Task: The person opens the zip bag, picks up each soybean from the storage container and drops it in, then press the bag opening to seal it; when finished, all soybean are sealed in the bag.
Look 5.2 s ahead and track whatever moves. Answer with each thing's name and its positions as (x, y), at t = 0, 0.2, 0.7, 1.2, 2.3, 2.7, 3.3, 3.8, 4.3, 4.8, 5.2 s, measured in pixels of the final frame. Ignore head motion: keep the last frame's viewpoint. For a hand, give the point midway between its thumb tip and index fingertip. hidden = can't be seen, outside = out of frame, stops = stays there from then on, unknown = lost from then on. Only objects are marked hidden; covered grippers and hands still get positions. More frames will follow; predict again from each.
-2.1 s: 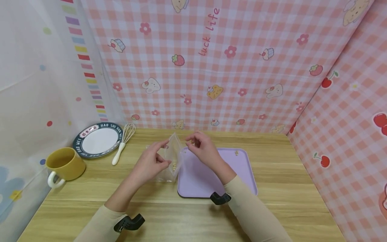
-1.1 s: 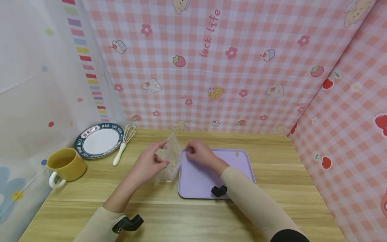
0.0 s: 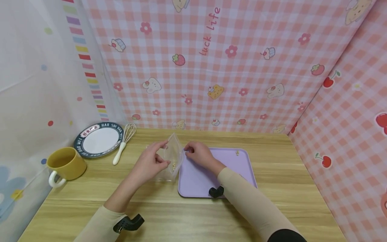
soybean: (186, 152) (186, 151) (188, 145) (181, 143) hidden hidden hidden hidden hidden hidden hidden
right hand: (185, 151) (185, 151) (187, 145) (181, 142) (176, 144) (185, 145) (215, 150) (236, 151) (236, 153) stops

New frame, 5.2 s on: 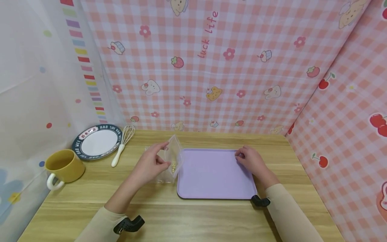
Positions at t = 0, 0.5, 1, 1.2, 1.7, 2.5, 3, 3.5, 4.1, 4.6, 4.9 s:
soybean: (236, 156) (231, 155) (209, 155) (197, 153) (177, 151) (175, 150) hidden hidden hidden hidden hidden
right hand: (233, 156) (228, 154) (207, 154) (196, 152) (178, 151) (176, 150) (186, 150) (210, 148) (234, 150) (235, 152) (234, 153)

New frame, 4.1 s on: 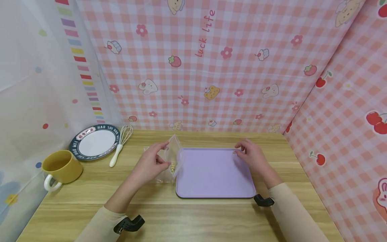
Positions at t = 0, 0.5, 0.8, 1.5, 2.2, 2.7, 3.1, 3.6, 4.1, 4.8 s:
soybean: (234, 153) (234, 153) (234, 153) (234, 153) (233, 153) (220, 152) (198, 151) (176, 152) (173, 152) hidden
right hand: (233, 149) (233, 151) (233, 152) (232, 153) (231, 153) (219, 151) (199, 150) (177, 152) (174, 151) (183, 150)

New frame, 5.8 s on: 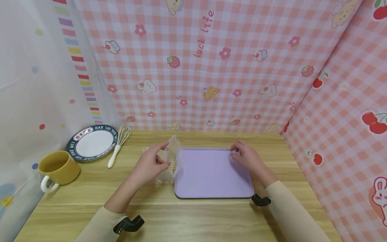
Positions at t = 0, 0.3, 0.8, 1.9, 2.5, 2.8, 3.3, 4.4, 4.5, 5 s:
soybean: (231, 152) (231, 152) (232, 153) (231, 154) (224, 149) (213, 148) (187, 149) hidden hidden hidden
right hand: (228, 151) (230, 152) (229, 153) (229, 153) (222, 149) (211, 148) (187, 148) (176, 149) (178, 148) (202, 150)

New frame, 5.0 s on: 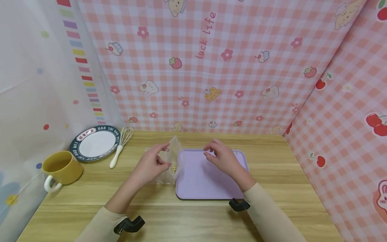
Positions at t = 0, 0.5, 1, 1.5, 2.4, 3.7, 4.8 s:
soybean: (236, 153) (236, 153) (236, 153) (236, 153) (237, 154) (197, 152) hidden
right hand: (203, 151) (227, 153) (235, 153) (234, 153) (234, 153) (196, 150) (181, 145)

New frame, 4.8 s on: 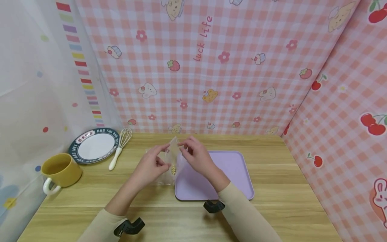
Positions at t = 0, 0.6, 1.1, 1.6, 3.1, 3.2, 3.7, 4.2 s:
clear plastic zip bag: (170, 163) (171, 162) (171, 161) (173, 157) (197, 160) (197, 160) (198, 160) (199, 165)
left hand: (170, 153) (167, 151) (170, 153) (163, 161) (172, 135) (172, 135) (173, 136) (176, 139)
right hand: (179, 146) (174, 139) (178, 138) (182, 134) (219, 132) (220, 133) (221, 136) (221, 136)

